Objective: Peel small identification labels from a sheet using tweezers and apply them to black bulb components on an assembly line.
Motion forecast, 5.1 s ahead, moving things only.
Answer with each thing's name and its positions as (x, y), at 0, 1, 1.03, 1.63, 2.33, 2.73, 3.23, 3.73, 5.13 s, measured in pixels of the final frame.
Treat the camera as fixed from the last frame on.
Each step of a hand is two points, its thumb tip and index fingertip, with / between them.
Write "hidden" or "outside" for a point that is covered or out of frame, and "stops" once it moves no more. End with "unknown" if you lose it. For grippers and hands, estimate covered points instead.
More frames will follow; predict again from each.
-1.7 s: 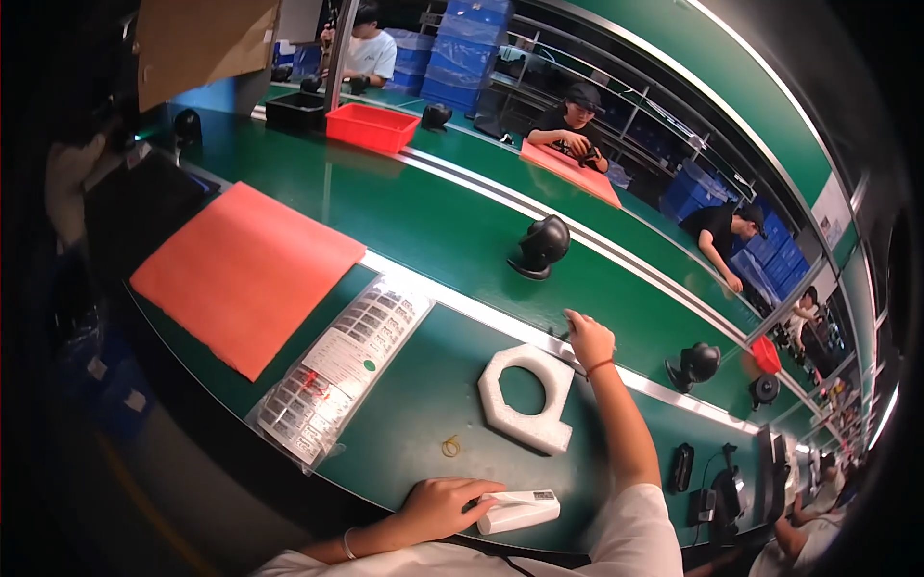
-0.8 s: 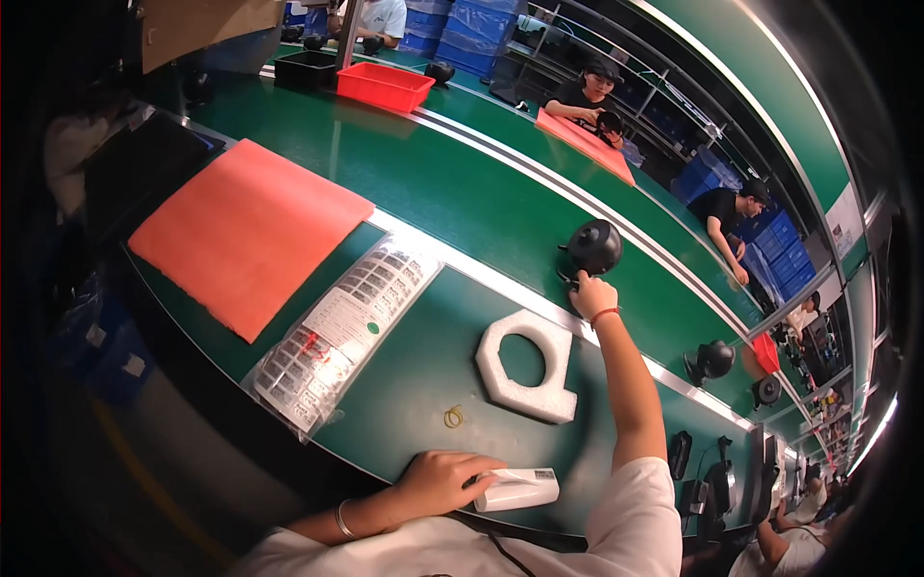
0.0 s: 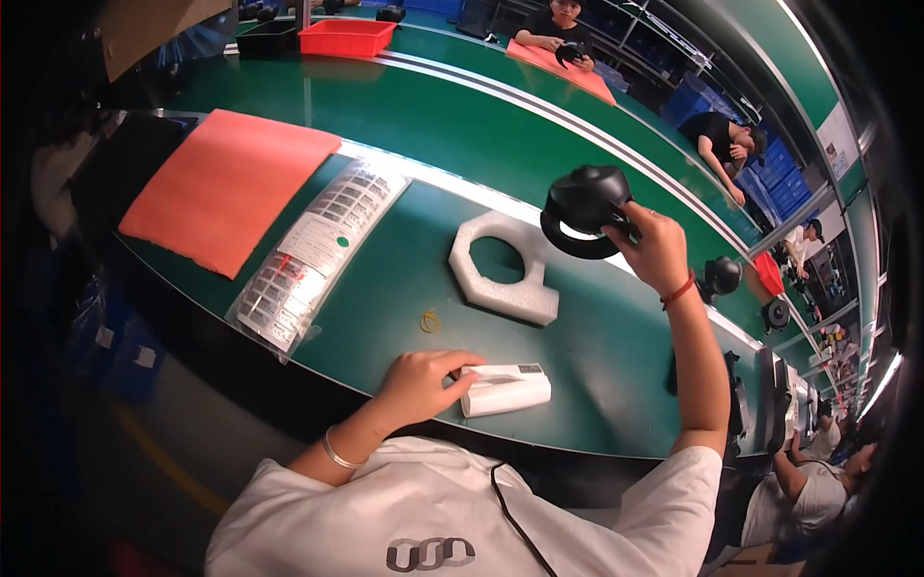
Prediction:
black bulb component: (585, 209) (524, 256) (528, 254) (562, 246) stops
curled white label backing sheet: (505, 389) (484, 377) (482, 376) (501, 353) (544, 358) (530, 361) (524, 363) (516, 366) (519, 350)
black tweezers: hidden hidden hidden hidden (581, 356) (588, 353) (567, 346) (576, 346) (615, 335)
small identification label: (530, 368) hidden hidden hidden hidden (564, 323) (554, 324) (545, 326) (544, 300)
left hand: (474, 376)/(479, 363) (462, 371)/(466, 356) (455, 369)/(460, 355) (451, 328)/(458, 313) (555, 334)/(554, 305) (522, 329)/(524, 297) (523, 326)/(521, 293) (522, 330)/(520, 315) (510, 311)/(508, 297)
right hand: (609, 228)/(621, 214) (536, 242)/(554, 227) (535, 238)/(552, 225) (533, 326)/(556, 299) (567, 328)/(582, 317) (557, 334)/(569, 313) (549, 326)/(562, 326) (548, 336)/(551, 324) (603, 340)/(603, 323)

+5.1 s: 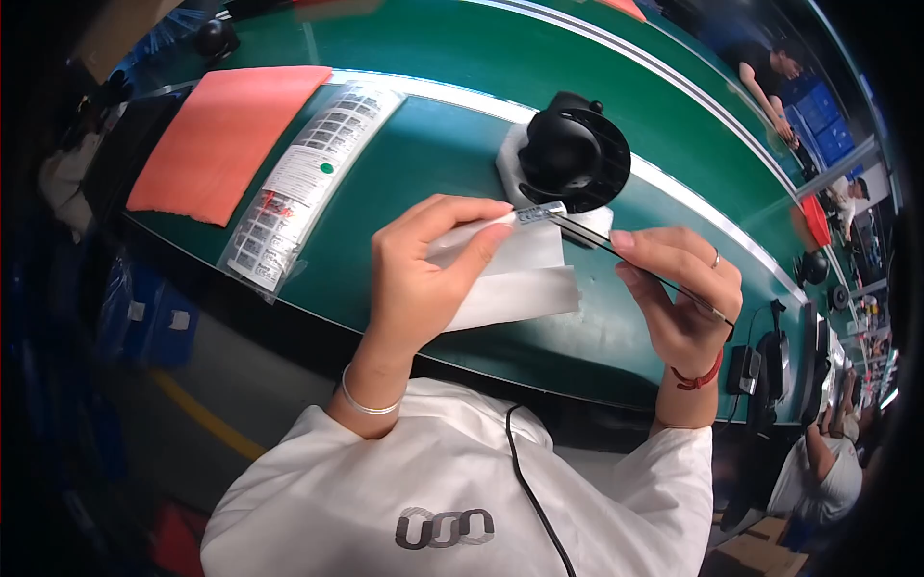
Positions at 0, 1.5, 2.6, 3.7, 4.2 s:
curled white label backing sheet: (513, 277) (494, 356) (495, 355) (497, 359) (510, 360)
black tweezers: (635, 263) (600, 250) (595, 247) (632, 245) hidden
left hand: (501, 227)/(496, 210) (495, 328)/(497, 316) (497, 326)/(497, 315) (504, 329)/(509, 312) (515, 331)/(521, 309)
right hand: (621, 268)/(618, 244) (604, 257)/(596, 247) (594, 253)/(587, 245) (612, 246)/(610, 235) (586, 251)/(577, 194)

